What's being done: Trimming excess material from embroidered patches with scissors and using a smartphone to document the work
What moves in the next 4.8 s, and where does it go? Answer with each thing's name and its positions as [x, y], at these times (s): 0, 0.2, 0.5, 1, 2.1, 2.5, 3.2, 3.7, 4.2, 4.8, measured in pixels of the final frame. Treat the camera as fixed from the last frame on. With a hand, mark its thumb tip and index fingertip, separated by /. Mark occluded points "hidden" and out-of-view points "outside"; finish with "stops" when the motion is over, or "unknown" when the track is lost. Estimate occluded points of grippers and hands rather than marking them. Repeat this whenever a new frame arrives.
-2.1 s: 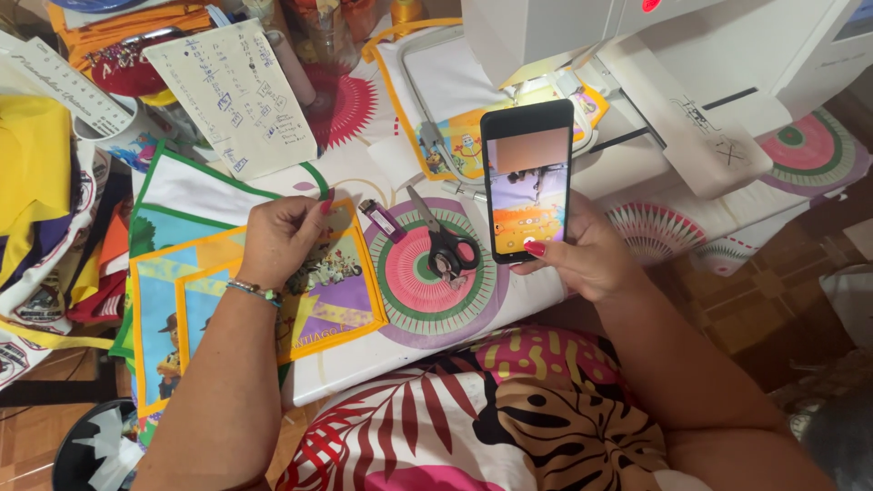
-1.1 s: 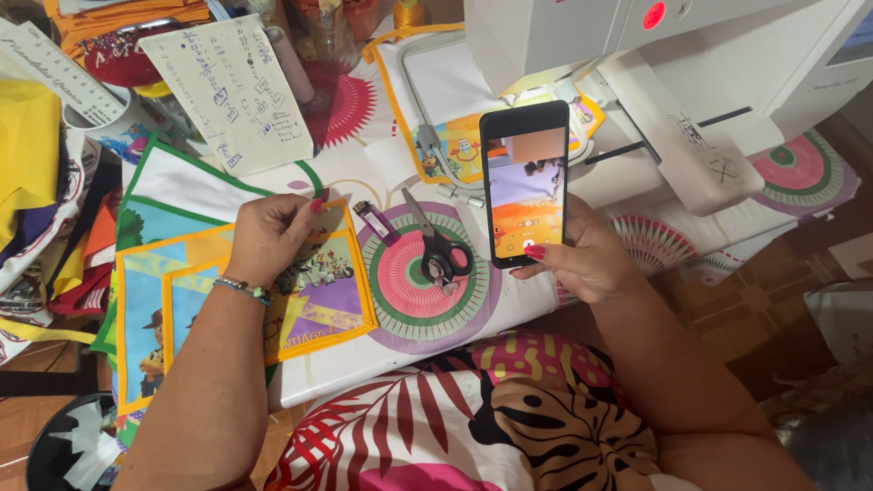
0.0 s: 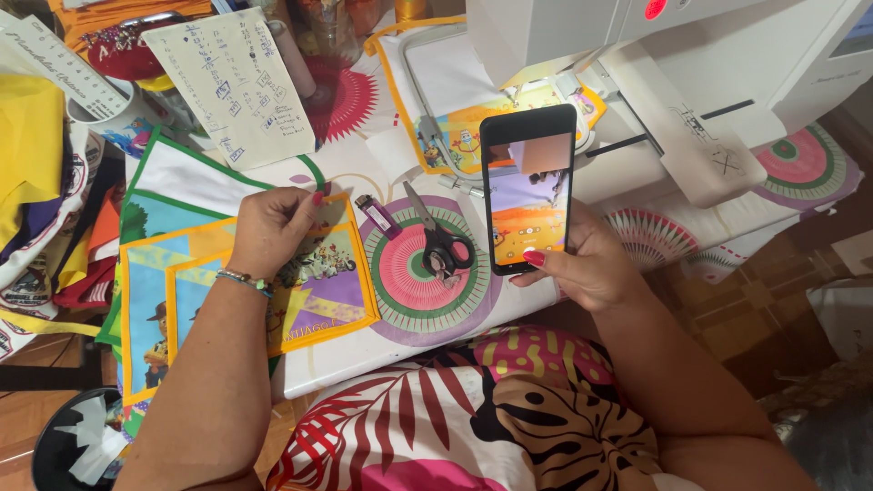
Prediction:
black smartphone: [528, 190] [528, 189] [528, 189] [529, 189] [530, 188] [529, 186] [289, 180] [303, 179] [309, 163] [314, 164]
left hand: [318, 194]/[318, 216] [317, 195]/[317, 216] [317, 195]/[316, 215] [318, 195]/[319, 215] [319, 194]/[319, 215] [316, 195]/[320, 210] [198, 165]/[272, 138] [252, 170]/[273, 146] [328, 209]/[281, 137] [300, 185]/[299, 148]
right hand: [536, 259]/[527, 200] [533, 259]/[527, 202] [536, 261]/[530, 201] [537, 260]/[530, 198] [536, 261]/[531, 197] [535, 260]/[529, 199] [304, 220]/[311, 193] [334, 194]/[325, 185] [334, 202]/[325, 179] [349, 164]/[336, 175]

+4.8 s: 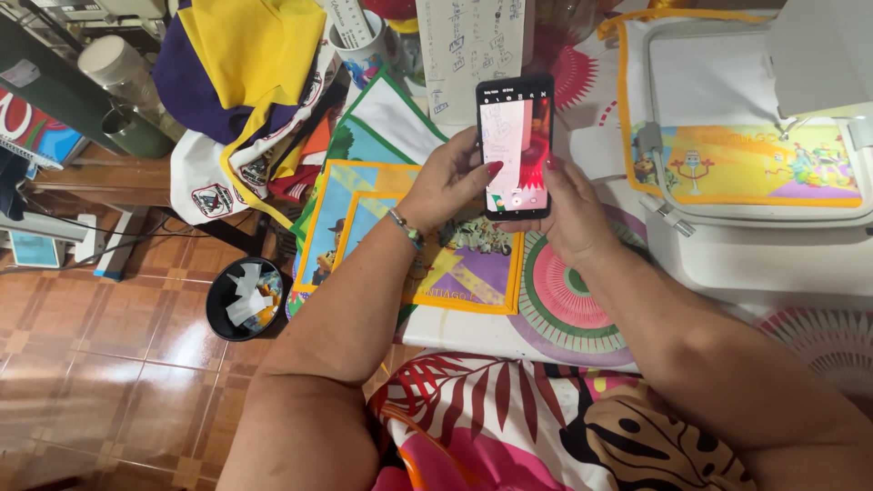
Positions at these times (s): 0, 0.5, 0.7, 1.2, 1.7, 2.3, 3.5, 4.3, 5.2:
left hand: [496, 164]/[507, 128] [496, 167]/[511, 137] [497, 168]/[512, 138] [482, 147]/[507, 143] [477, 150]/[500, 151] [479, 147]/[502, 150] [473, 143]/[477, 173] [471, 141]/[480, 173] [464, 137]/[479, 168]
right hand: [551, 159]/[529, 163] [565, 153]/[521, 164] [564, 154]/[517, 166] [561, 154]/[514, 166] [559, 156]/[517, 166] [561, 155]/[518, 164] [559, 154]/[514, 168] stops

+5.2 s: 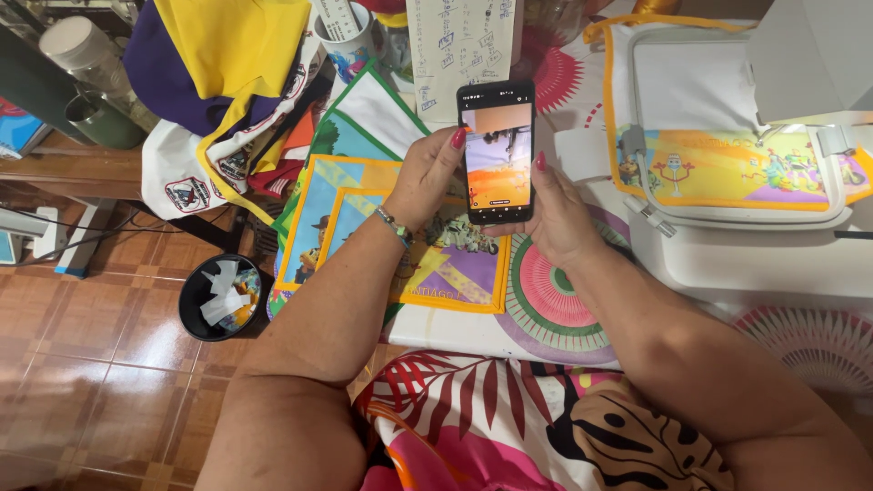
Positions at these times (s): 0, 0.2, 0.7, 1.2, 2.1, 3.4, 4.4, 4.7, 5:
left hand: [453, 133]/[467, 165] [444, 129]/[460, 160] [446, 127]/[474, 146] [443, 130]/[467, 150] [449, 132]/[462, 162] stops
right hand: [543, 155]/[499, 166] [499, 195]/[493, 169] [493, 219]/[492, 168] stops

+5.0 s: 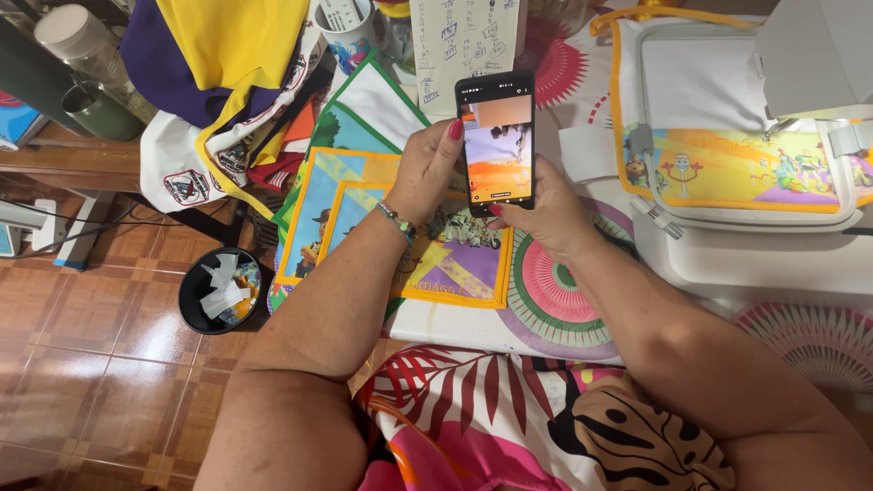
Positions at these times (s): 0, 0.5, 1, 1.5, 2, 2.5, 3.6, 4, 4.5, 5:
right hand: [497, 213]/[501, 168] [494, 212]/[502, 166] [532, 155]/[496, 157] [545, 148]/[495, 162] [546, 149]/[496, 163] [545, 152]/[500, 164] [491, 202]/[497, 171] stops

